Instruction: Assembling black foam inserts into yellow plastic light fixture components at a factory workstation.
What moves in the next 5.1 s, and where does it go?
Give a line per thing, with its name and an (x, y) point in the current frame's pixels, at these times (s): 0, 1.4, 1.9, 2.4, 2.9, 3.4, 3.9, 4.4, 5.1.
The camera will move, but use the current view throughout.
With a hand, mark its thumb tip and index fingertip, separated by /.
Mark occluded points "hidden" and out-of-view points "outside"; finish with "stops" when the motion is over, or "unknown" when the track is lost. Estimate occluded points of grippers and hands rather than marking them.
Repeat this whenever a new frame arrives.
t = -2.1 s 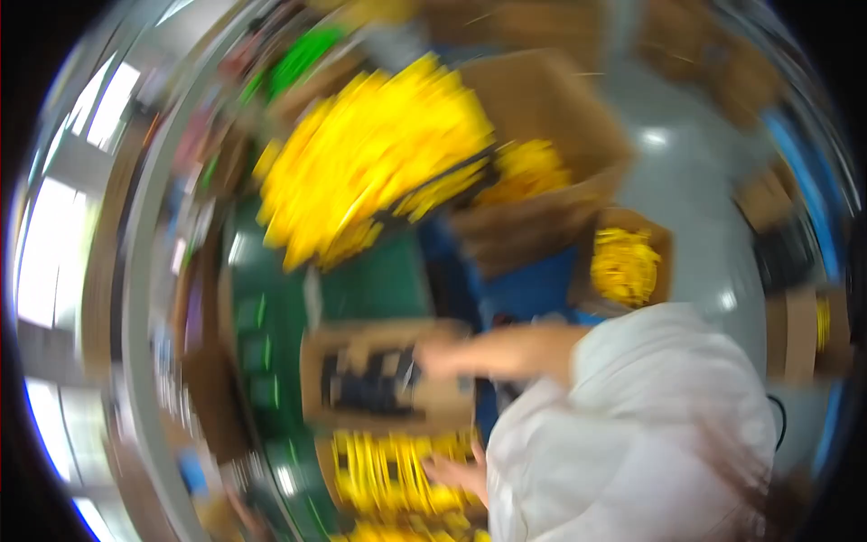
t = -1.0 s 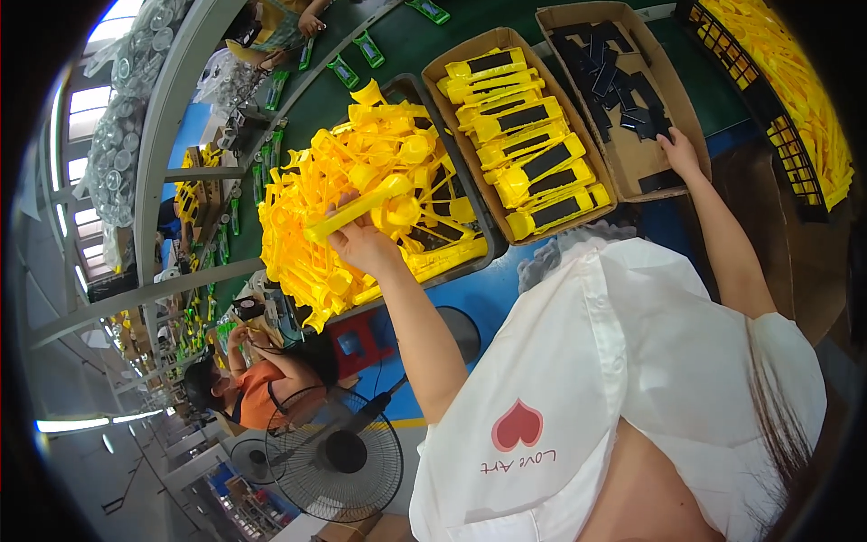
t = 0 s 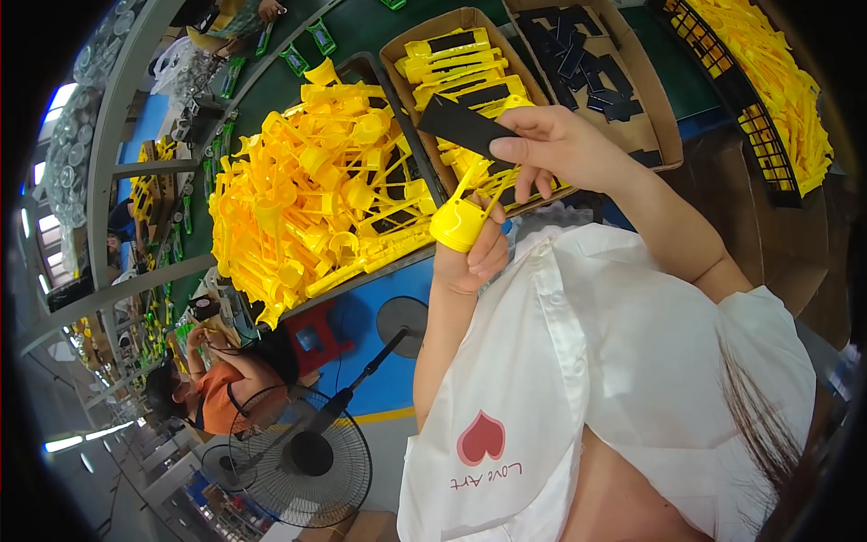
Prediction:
yellow plastic lamp frame: (481, 187) (446, 231) (449, 325) (470, 324) (463, 323) (475, 311) (484, 298) (476, 305) (479, 306)
black rectangular insert: (467, 130) (451, 220) (453, 308) (466, 316) (458, 316) (468, 305) (477, 292) stops
left hand: (465, 200)/(496, 217) (434, 274)/(427, 268) (470, 347)/(463, 339) (480, 349)/(479, 340) (474, 350)/(472, 343) (487, 332)/(484, 327) (492, 316)/(493, 310) (486, 324)/(486, 319) (488, 330)/(488, 326)
right hand: (497, 154)/(488, 142) (456, 207)/(464, 208) (440, 296)/(448, 274) (448, 297)/(454, 282) (443, 297)/(450, 280) (455, 292)/(461, 278) (463, 281)/(467, 268) (456, 285)/(459, 271) (459, 278)/(463, 261)

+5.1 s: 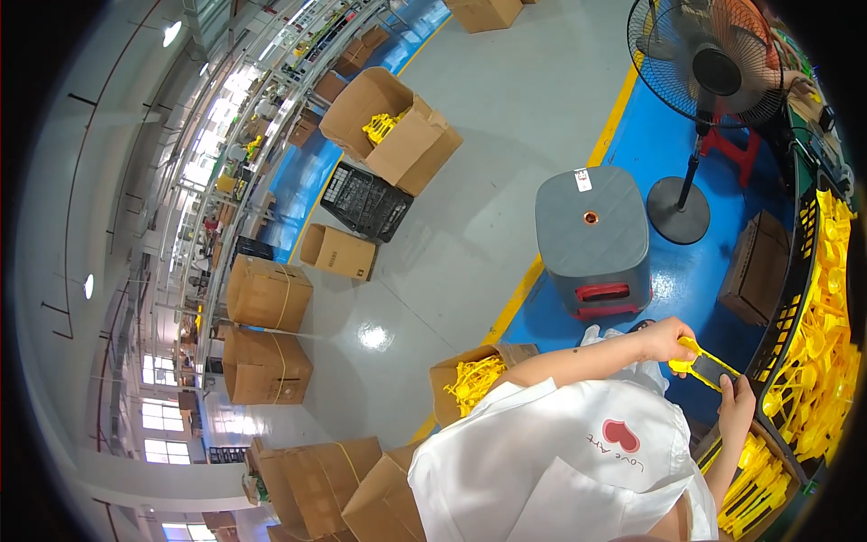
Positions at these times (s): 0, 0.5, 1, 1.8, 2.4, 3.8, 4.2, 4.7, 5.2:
yellow plastic lamp frame: (704, 366) (702, 361) (707, 374) (712, 342) (746, 312) (723, 476) (769, 444) (748, 466) (721, 477)
black rectangular insert: (713, 371) (708, 368) (715, 380) (718, 346) (752, 316) (722, 481) (769, 449) (746, 473) (716, 485)
left hand: (693, 357)/(692, 356) (690, 354)/(688, 354) (694, 369)/(695, 367) (700, 333)/(701, 331) (734, 303)/(736, 303) (734, 456)/(734, 455) (773, 426)/(774, 426) (764, 442)/(762, 446) (712, 472)/(724, 452)
right hand: (727, 376)/(727, 389) (721, 379)/(725, 396) (727, 383)/(728, 396) (730, 348)/(736, 362) (764, 319)/(770, 334) (769, 515)/(776, 514) unknown

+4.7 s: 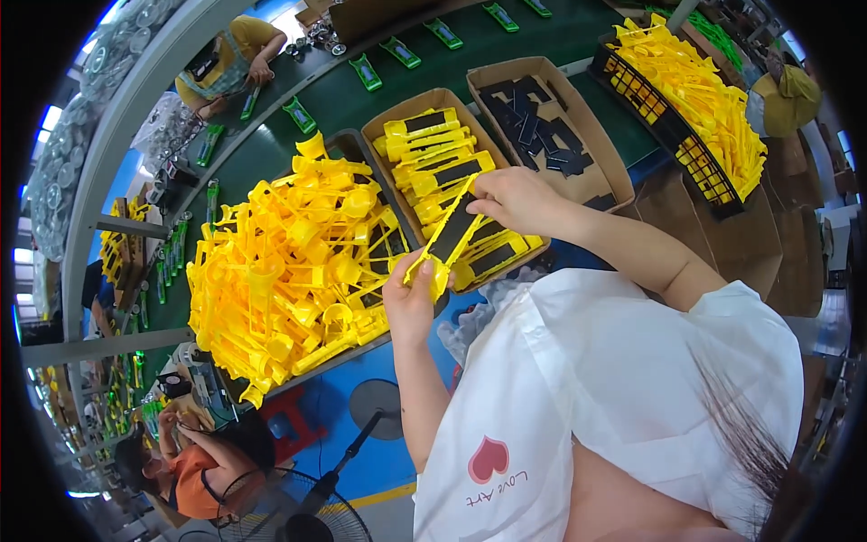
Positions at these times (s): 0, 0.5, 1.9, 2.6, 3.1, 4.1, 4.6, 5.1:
yellow plastic lamp frame: (450, 236) (477, 212) stops
black rectangular insert: (454, 229) (480, 212) stops
black rectangular insert: hidden hidden (561, 172) (560, 175) (519, 189) (541, 190) (540, 190) (540, 182)
left hand: (429, 264)/(428, 252) (489, 243)/(466, 254) (351, 254)/(342, 245) (393, 255)/(386, 253) (314, 168)/(281, 142) (412, 235)/(398, 237) (376, 181)/(358, 192) (325, 217)/(320, 228)
right hand: (472, 209)/(487, 202) (497, 223)/(504, 205) (556, 169)/(563, 177) (553, 180)/(551, 179) (518, 197)/(511, 192) (540, 196)/(538, 194) (540, 195)/(541, 196) (537, 189)/(534, 187)

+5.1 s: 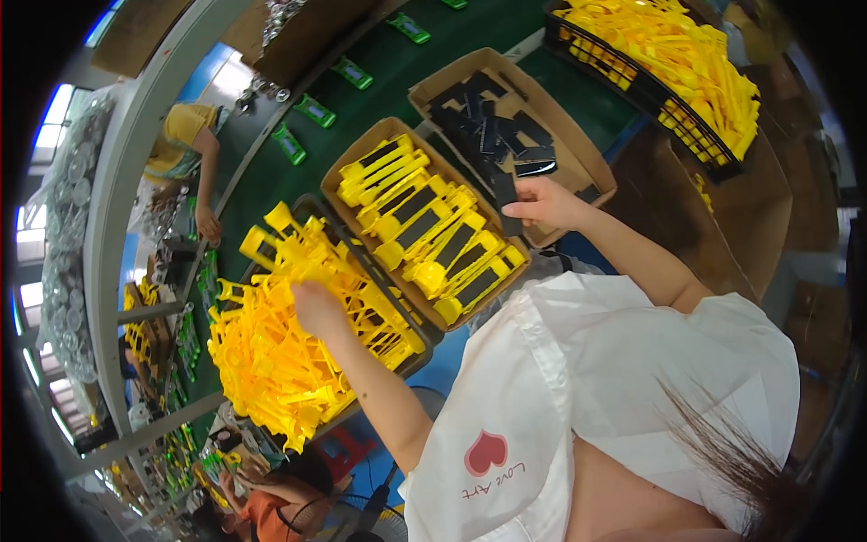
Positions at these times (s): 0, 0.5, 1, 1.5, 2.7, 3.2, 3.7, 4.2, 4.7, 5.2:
black rectangular insert: (507, 202) (466, 225) (461, 251) (460, 214) (411, 245) (411, 231) (393, 243) (456, 240) (461, 240) (464, 238)
yellow plastic lamp frame: (301, 264) (293, 347) (426, 234) (347, 272) (397, 262) (415, 265) (419, 275) (449, 276) (456, 279) (459, 276)
left hand: (308, 283)/(308, 292) (323, 357)/(314, 339) (428, 277)/(422, 262) (377, 306)/(395, 326) (413, 315)/(427, 360) (421, 311)/(436, 366) (398, 313)/(434, 367) (419, 295)/(391, 276) (416, 297)/(398, 284) (413, 293)/(402, 279)
right hand: (505, 211)/(502, 208) (477, 215)/(473, 211) (467, 260)/(463, 250) (478, 214)/(487, 216) (428, 233)/(423, 238) (429, 220)/(425, 210) (412, 226)/(415, 214) (452, 250)/(450, 252) (458, 256)/(456, 255) (459, 255)/(457, 255)

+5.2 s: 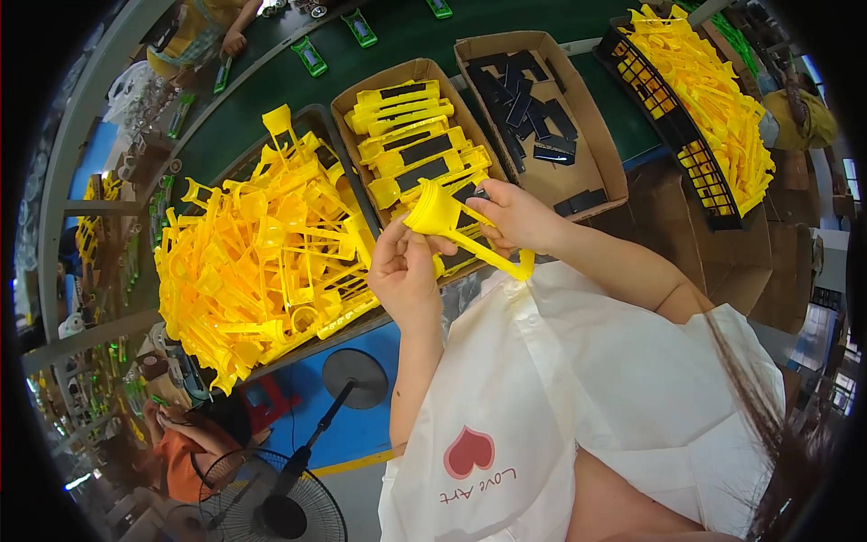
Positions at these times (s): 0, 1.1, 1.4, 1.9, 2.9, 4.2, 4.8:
black rectangular insert: (480, 194) (676, 299) (661, 308) (572, 107) (517, 76) (487, 228) (493, 227)
yellow plastic lamp frame: (467, 229) (661, 300) hidden hidden hidden hidden hidden
yellow plastic lamp frame: hidden hidden hidden (354, 281) (517, 219) (477, 233) (488, 230)
left hand: (418, 231)/(409, 213) (313, 234)/(319, 231) (329, 212)/(323, 205) (348, 253)/(329, 250) (445, 215)/(492, 194) (447, 248)/(450, 241) (482, 241)/(463, 248)
right hand: (470, 209)/(466, 209) (674, 300)/(678, 305) (665, 308)/(667, 311) (583, 119)/(580, 116) (545, 99)/(527, 109) (503, 216)/(518, 219) (493, 239)/(511, 213)

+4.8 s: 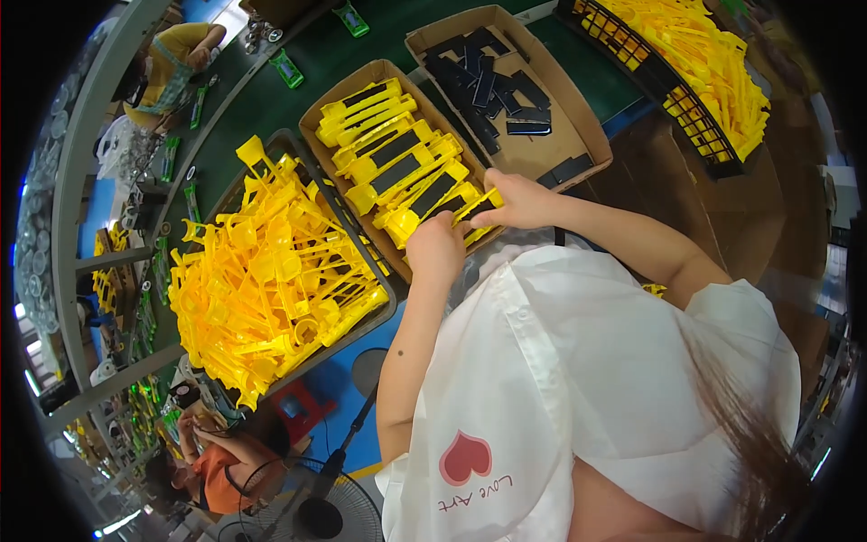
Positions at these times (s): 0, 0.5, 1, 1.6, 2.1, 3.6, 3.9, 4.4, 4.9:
black rectangular insert: (474, 213) (452, 235) stops
yellow plastic lamp frame: (470, 217) (448, 238) stops
yellow plastic lamp frame: hidden hidden (259, 245) (392, 191) (391, 192) (471, 217) (481, 188) (402, 211) (445, 215)
black rectangular insert: (527, 129) (527, 129) (526, 132) (500, 136) (479, 179) (478, 198) (483, 184) (526, 105) (454, 206)
left hand: (466, 228)/(450, 238) (353, 230)/(333, 211) (270, 284)/(266, 281) (402, 243)/(404, 229) (400, 230)/(404, 215) (466, 209)/(447, 222) (453, 220)/(450, 208) (381, 246)/(377, 238) (412, 234)/(417, 225)
right hand: (477, 225)/(493, 195) (514, 153)/(519, 144) (532, 140)/(530, 126) (499, 126)/(495, 127) (486, 165)/(492, 175) (480, 172)/(483, 174) (492, 150)/(495, 159) (552, 98)/(559, 103) (476, 188)/(492, 187)

